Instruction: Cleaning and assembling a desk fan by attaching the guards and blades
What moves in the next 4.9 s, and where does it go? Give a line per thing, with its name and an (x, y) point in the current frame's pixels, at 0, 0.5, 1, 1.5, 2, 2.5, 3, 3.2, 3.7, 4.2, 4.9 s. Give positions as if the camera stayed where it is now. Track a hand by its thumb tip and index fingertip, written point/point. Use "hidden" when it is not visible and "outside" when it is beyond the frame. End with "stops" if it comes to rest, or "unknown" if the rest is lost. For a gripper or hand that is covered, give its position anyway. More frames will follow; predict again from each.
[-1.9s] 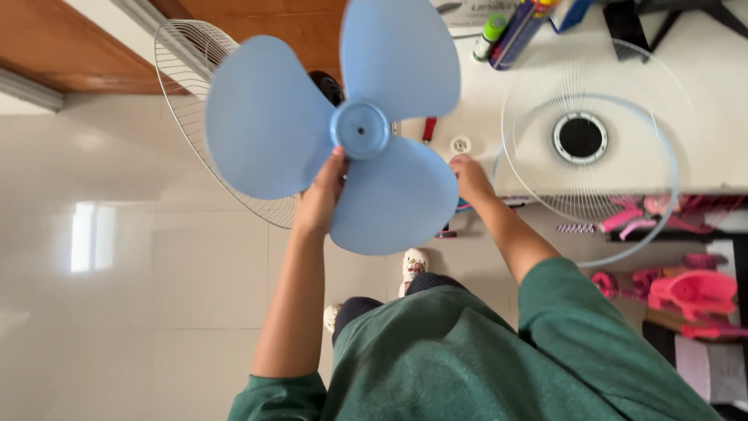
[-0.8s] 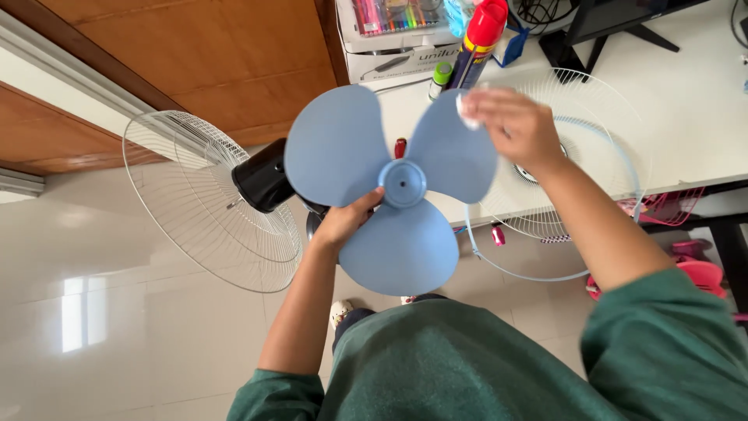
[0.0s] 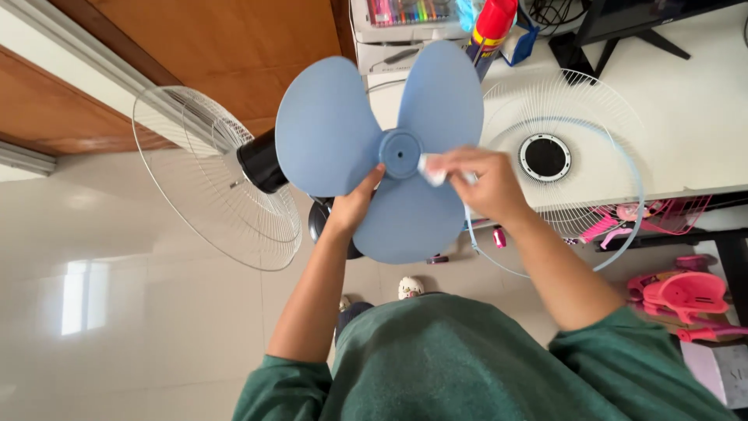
blue three-blade fan propeller: (399, 154) (409, 136) (395, 136) (358, 112) (369, 118) (374, 110) (412, 138) (436, 160) (438, 156) (425, 160) (426, 157)
crumpled white tissue: (431, 168) (420, 149) (439, 149) (402, 228) (399, 233) (443, 164) (457, 164) (423, 85) (400, 200) (406, 199) (357, 218)
left hand: (388, 164)/(372, 164) (396, 135)/(393, 147) (382, 146)/(374, 144) (351, 124)/(343, 123) (354, 134)/(345, 126) (350, 133)/(357, 124) (404, 158)/(384, 143) (441, 186)/(423, 155) (429, 194)/(418, 169) (425, 192)/(418, 172) (431, 187)/(409, 146)
right hand: (447, 176)/(433, 180) (426, 168)/(416, 159) (446, 152)/(440, 147) (434, 223)/(403, 228) (423, 220)/(409, 233) (454, 176)/(437, 173) (469, 176)/(458, 172) (445, 103)/(425, 90) (420, 192)/(407, 202) (419, 195)/(414, 202) (372, 207)/(362, 214)

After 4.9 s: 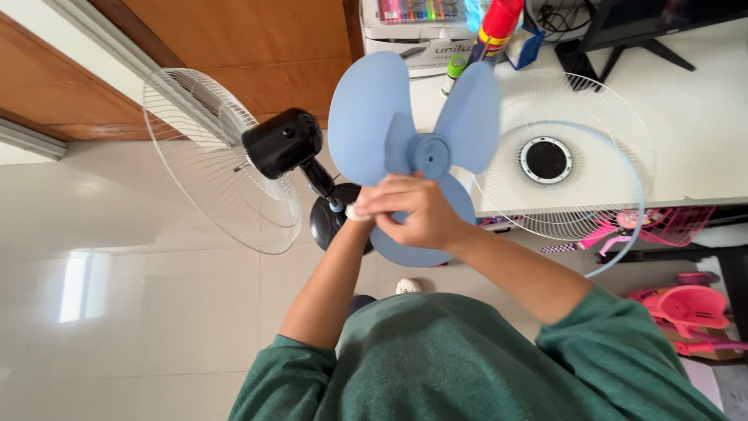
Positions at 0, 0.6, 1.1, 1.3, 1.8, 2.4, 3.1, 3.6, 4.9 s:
blue three-blade fan propeller: (425, 154) (412, 118) (439, 125) (432, 146) (390, 181) (393, 189) (388, 186) (365, 194) (352, 121)
crumpled white tissue: (355, 212) hidden hidden hidden (533, 122) (429, 150) (437, 122) (435, 145) (413, 189)
left hand: (430, 184)/(409, 143) (408, 174)/(399, 112) (348, 153)/(369, 134) (366, 174)/(391, 156) (377, 154)/(365, 175) (382, 169)/(362, 159) (381, 162)/(362, 181) (360, 165)/(333, 176) (337, 130)/(345, 123)
right hand: (370, 201)/(360, 207) (428, 165)/(432, 152) (546, 144)/(542, 115) (532, 153)/(529, 128) (528, 124)/(534, 111) (434, 167)/(414, 169) (453, 135)/(437, 133) (456, 150)/(439, 156) (429, 195)/(424, 205)

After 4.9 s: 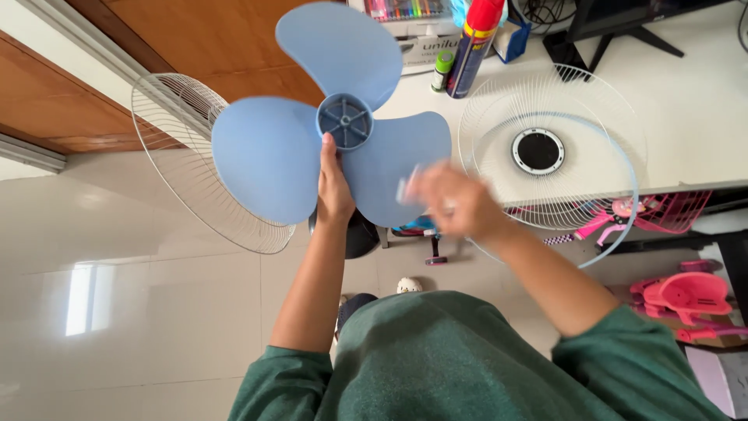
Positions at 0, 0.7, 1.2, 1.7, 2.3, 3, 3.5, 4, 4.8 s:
blue three-blade fan propeller: (345, 122) (356, 124) (342, 124) (369, 127) (400, 174) (418, 171) (392, 179) (407, 187) (271, 197)
crumpled white tissue: (408, 187) (435, 134) (440, 159) (401, 242) (395, 170) (361, 220) (405, 165) (443, 118) (419, 201)
left hand: (330, 130)/(339, 124) (331, 135)/(342, 125) (318, 136)/(333, 127) (360, 135)/(364, 161) (426, 201)/(395, 174) (434, 203)/(406, 165) (439, 206)/(397, 168) (411, 219)/(378, 175) (255, 202)/(245, 200)
right hand: (424, 192)/(419, 203) (444, 146)/(432, 140) (455, 183)/(453, 193) (411, 241)/(403, 246) (405, 177)/(398, 178) (384, 200)/(379, 206) (391, 152)/(388, 163) (454, 104)/(449, 96) (417, 167)/(412, 156)

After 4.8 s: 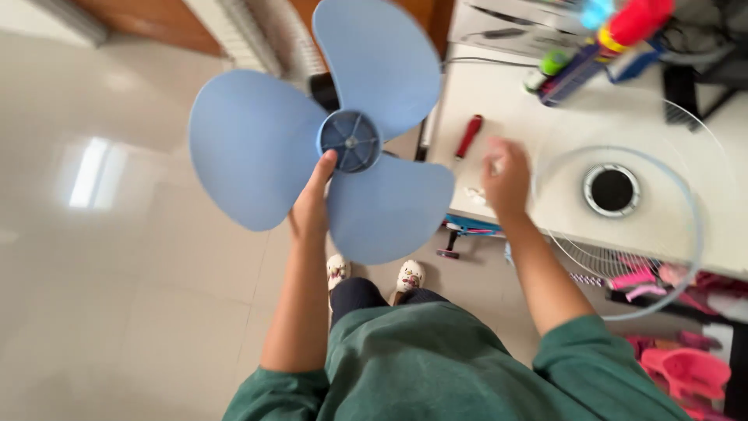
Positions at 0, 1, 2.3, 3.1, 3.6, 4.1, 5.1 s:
blue three-blade fan propeller: (347, 141) (2, 105) (245, 103) (260, 109) (255, 110) (248, 107) (238, 100)
left hand: (333, 141)/(316, 135) (184, 140)/(163, 105) (291, 144)/(295, 114) (300, 148)/(296, 122) (299, 148)/(291, 123) (292, 149)/(288, 124) (293, 146)/(291, 119)
right hand: (488, 159)/(488, 146) (222, 186)/(208, 168) (366, 115)/(371, 90) (362, 124)/(367, 91) (358, 122)/(365, 88) (359, 126)/(366, 89) (360, 128)/(370, 89)

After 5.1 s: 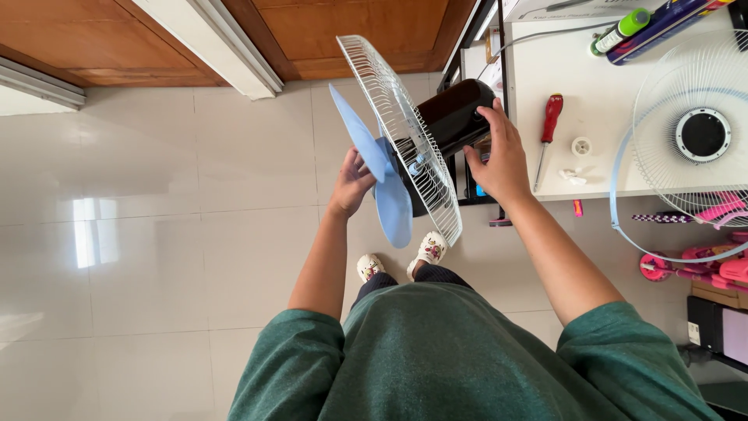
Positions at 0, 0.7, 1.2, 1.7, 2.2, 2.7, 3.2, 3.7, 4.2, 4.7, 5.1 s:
blue three-blade fan propeller: (379, 161) (394, 147) (397, 139) (400, 155) (400, 155) (400, 155) (400, 155) (400, 155) (302, 169) (369, 155) (431, 170)
white plastic blade cap nut: (581, 146) (581, 146) (581, 146) (581, 146) (578, 129) (576, 112) (521, 185) (380, 213) (337, 197) (390, 177) (431, 188)
left hand: (378, 177)/(371, 152) (394, 164)/(380, 134) (398, 162)/(381, 130) (366, 156)/(350, 127) (295, 128)/(280, 110) (315, 152)/(311, 137) (341, 176)/(347, 165) (351, 193)/(365, 184) (287, 145)/(300, 120) (365, 150)/(391, 130) (416, 164)/(437, 165)
right hand: (466, 148)/(479, 107) (461, 151)/(473, 109) (463, 152)/(473, 109) (497, 147)/(513, 119) (546, 155)/(553, 132) (568, 121)/(589, 97) (507, 202)/(536, 179) (376, 221)/(389, 203) (332, 191)/(352, 204) (380, 177)/(395, 188) (422, 182)/(436, 198)

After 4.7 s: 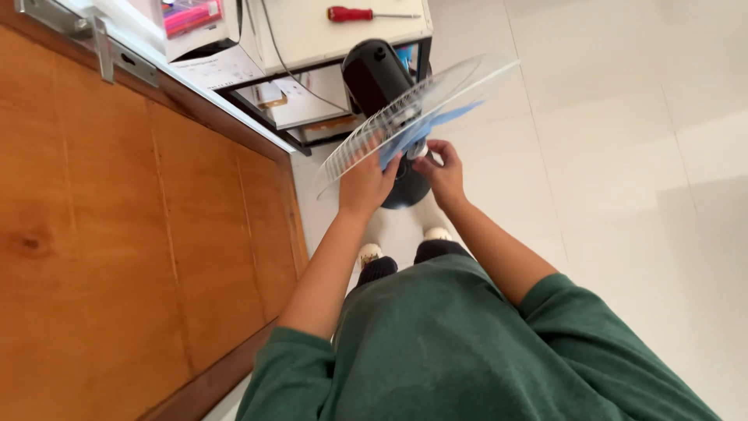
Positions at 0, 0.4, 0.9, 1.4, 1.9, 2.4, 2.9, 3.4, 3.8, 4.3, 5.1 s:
blue three-blade fan propeller: (411, 133) (418, 94) (416, 85) (418, 88) (415, 92) (414, 94) (416, 100) stops
white plastic blade cap nut: (417, 149) (424, 111) (419, 105) (423, 109) (418, 109) (418, 114) (420, 117) (419, 119) (422, 120) (420, 122) (416, 121)
left hand: (399, 157)/(382, 131) (407, 121)/(407, 104) (400, 121)/(400, 101) (401, 125)/(402, 104) (399, 124)/(400, 104) (396, 127)/(397, 109) (396, 131)/(398, 113) stops
right hand: (417, 159)/(426, 145) (421, 121)/(435, 107) (415, 108)/(427, 101) (433, 100)/(423, 109) (428, 115)/(429, 108) (442, 120)/(448, 107) (427, 117)/(425, 121) (450, 124)/(446, 113) (430, 123)/(422, 126) (451, 132)/(456, 121) (454, 120)/(434, 119)

